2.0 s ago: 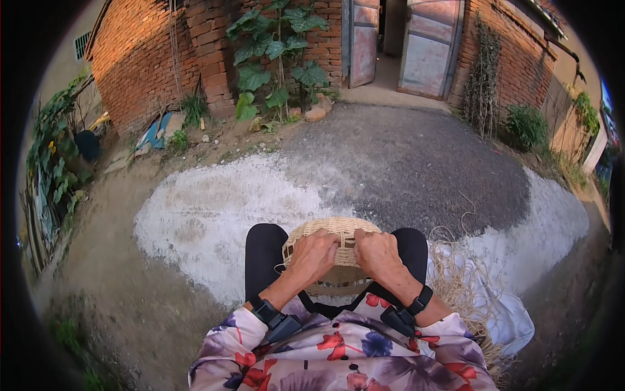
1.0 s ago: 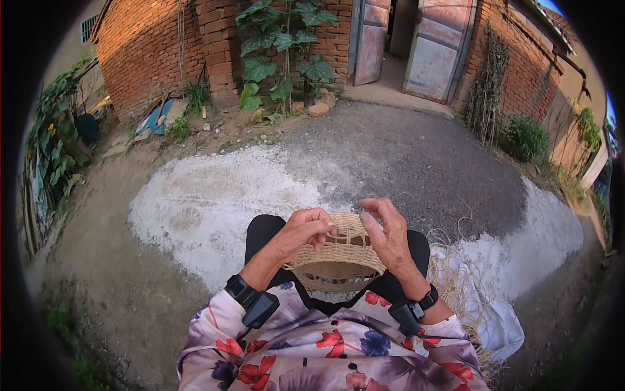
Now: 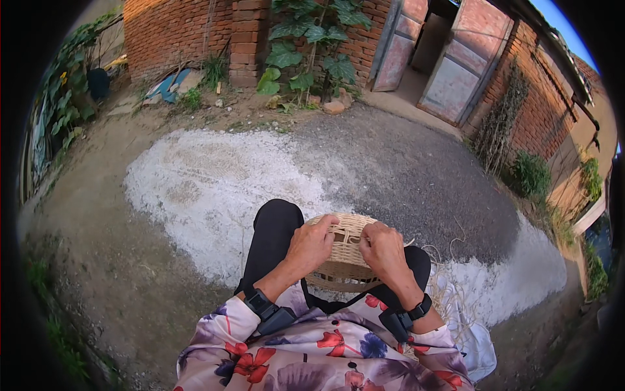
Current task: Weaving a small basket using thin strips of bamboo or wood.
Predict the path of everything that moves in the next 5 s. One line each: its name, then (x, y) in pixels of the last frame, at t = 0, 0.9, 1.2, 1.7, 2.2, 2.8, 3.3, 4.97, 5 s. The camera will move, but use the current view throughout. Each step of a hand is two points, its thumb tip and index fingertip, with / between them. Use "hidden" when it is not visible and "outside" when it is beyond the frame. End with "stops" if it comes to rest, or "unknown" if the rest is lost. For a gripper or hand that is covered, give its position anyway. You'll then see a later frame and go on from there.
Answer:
short thin weaving strip: (369, 238) (399, 244) (397, 258) (396, 267) (344, 244) (286, 223) (276, 238) (322, 281) (322, 281)
left hand: (330, 233)/(332, 220) (334, 234)/(331, 214) (335, 235)/(333, 217) (337, 241)/(339, 227) (296, 227)/(296, 220) (272, 224)/(263, 223) (257, 244)/(255, 256) (332, 247)/(330, 255) (332, 247)/(331, 255)
right hand: (364, 237)/(366, 238) (353, 238)/(351, 232) (348, 247)/(345, 243) (337, 240)/(342, 233) (399, 241)/(397, 239) (386, 270)/(382, 258) (369, 259)/(362, 247) (345, 254)/(347, 249) (348, 253)/(349, 248)

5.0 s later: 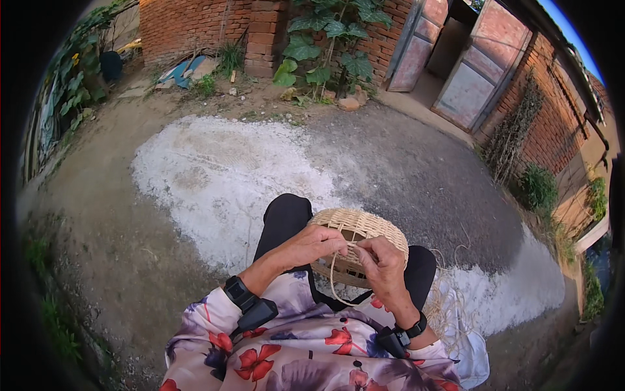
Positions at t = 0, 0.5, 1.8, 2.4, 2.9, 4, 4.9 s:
short thin weaving strip: (331, 279) (334, 274) (339, 269) (388, 286) (402, 239) (419, 245) (425, 242)
left hand: (344, 245)/(341, 252) (330, 234)/(334, 229) (325, 226)/(326, 225) (391, 243)/(397, 229) (371, 224)/(372, 217) (368, 228)/(360, 228) (342, 217)/(340, 216)
right hand: (359, 251)/(361, 247) (358, 243)/(363, 242) (342, 237)/(343, 234) (404, 238)/(403, 238) (412, 244)/(413, 241) (387, 232)/(387, 225) (379, 228)/(381, 226)

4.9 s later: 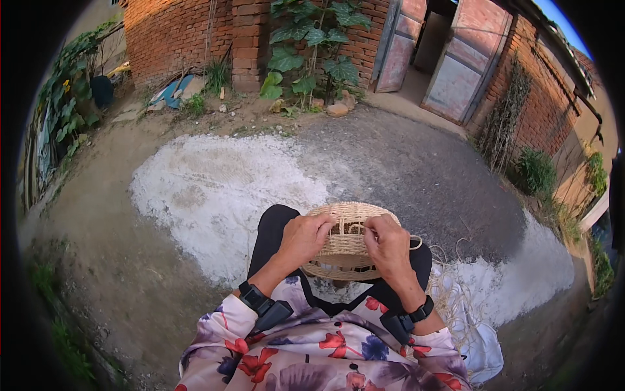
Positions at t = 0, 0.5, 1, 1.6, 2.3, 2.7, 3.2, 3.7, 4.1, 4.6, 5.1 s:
short thin weaving strip: (416, 239) (415, 239) (414, 239) (296, 226) (281, 238) (284, 236) (300, 231) (305, 245) (343, 261) (318, 234) (313, 234)
left hand: (331, 222)/(330, 222) (338, 232)/(339, 229) (339, 231)/(341, 228) (272, 226)/(269, 230) (335, 227)/(341, 222) (342, 233)/(344, 232) (300, 237)/(297, 229) (303, 257)/(299, 250) (336, 261)/(332, 257) (306, 235)/(300, 234) (294, 231)/(289, 239)
right hand: (368, 230)/(370, 228) (359, 232)/(358, 229) (352, 225)/(351, 219) (370, 255)/(371, 250) (387, 230)/(382, 226) (395, 237)/(391, 234) (404, 241)/(403, 236) (357, 245)/(361, 242) (391, 262)/(391, 257) (391, 258)/(385, 248) (390, 257)/(386, 243)

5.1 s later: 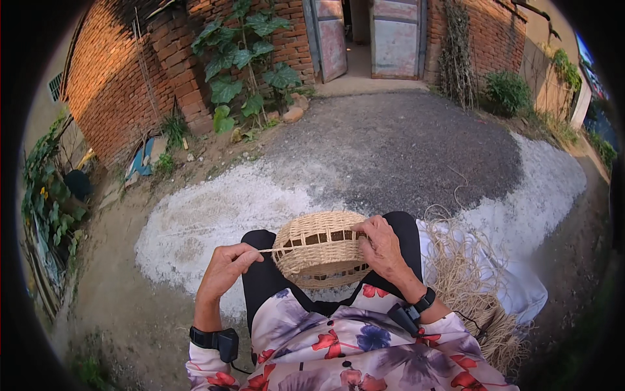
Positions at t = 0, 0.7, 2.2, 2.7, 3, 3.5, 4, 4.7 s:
short thin weaving strip: (278, 249) (352, 251) (312, 234) (314, 237) (311, 237) (310, 239) (285, 254) (285, 256)
left hand: (259, 254)/(260, 262) (321, 235)/(318, 233) (300, 238)/(298, 234) (305, 243)/(305, 242) (302, 245)/(303, 243) (303, 246)/(303, 244) (271, 263)/(269, 260) (271, 262)/(272, 261)
right hand: (364, 243)/(354, 231) (359, 236)/(359, 233) (318, 234)/(316, 231) (324, 238)/(322, 237) (319, 237)/(317, 235) (317, 240)/(314, 235) (351, 232)/(347, 229) (362, 229)/(352, 227)

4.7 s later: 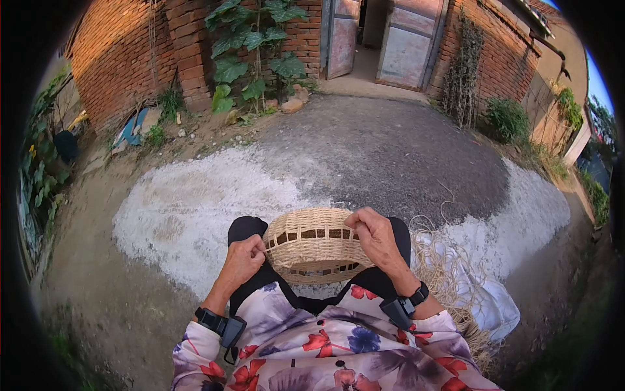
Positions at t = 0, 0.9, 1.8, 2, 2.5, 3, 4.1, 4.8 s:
small woven basket: (316, 244) (319, 243) (316, 247) (313, 247) (315, 247) (311, 247) (314, 248) (300, 250)
short thin weaving strip: (273, 247) (273, 254) (324, 234) (326, 235) (339, 234) (327, 233) (321, 240) hidden
left hand: (258, 252)/(260, 252) (270, 257)/(268, 254) (300, 241)/(302, 236) (318, 249)/(319, 234) (328, 234)/(330, 231) (321, 239)/(317, 238) (300, 252)/(297, 249) (274, 242)/(273, 244)
right hand: (357, 230)/(348, 226) (281, 257)/(284, 253) (357, 230)/(355, 232) (345, 234)/(343, 233) (350, 240)/(349, 239) (336, 238)/(338, 236) (353, 245)/(343, 237) (425, 290)/(424, 291)

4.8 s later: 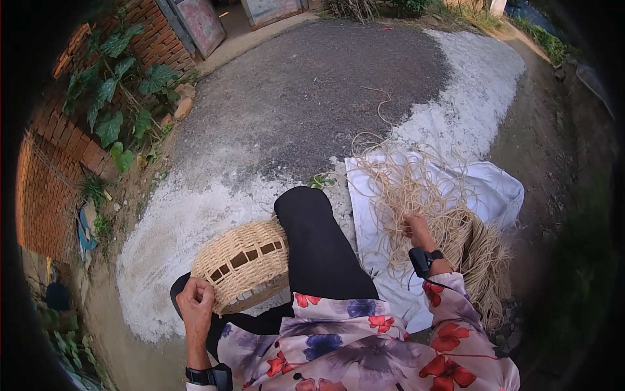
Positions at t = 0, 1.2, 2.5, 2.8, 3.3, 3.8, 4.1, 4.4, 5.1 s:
long thin weaving strip: (402, 225) (321, 220) (225, 275) (212, 275) (205, 289) (203, 314) (211, 344) stops
left hand: (207, 288)/(207, 290) (258, 276)/(270, 279) (177, 303)/(179, 276) (153, 308)/(166, 310) (130, 341)/(134, 343) (165, 345)/(147, 337) (245, 324)/(241, 315) (209, 303)/(213, 300) (231, 279)/(232, 262)
right hand: (403, 216)/(402, 218) (287, 294)/(284, 279) (262, 260)/(277, 257) (298, 221)/(298, 224) (320, 210)/(319, 210) (270, 289)/(281, 282) (249, 315)/(253, 304) (261, 260)/(273, 258) (290, 234)/(295, 233)

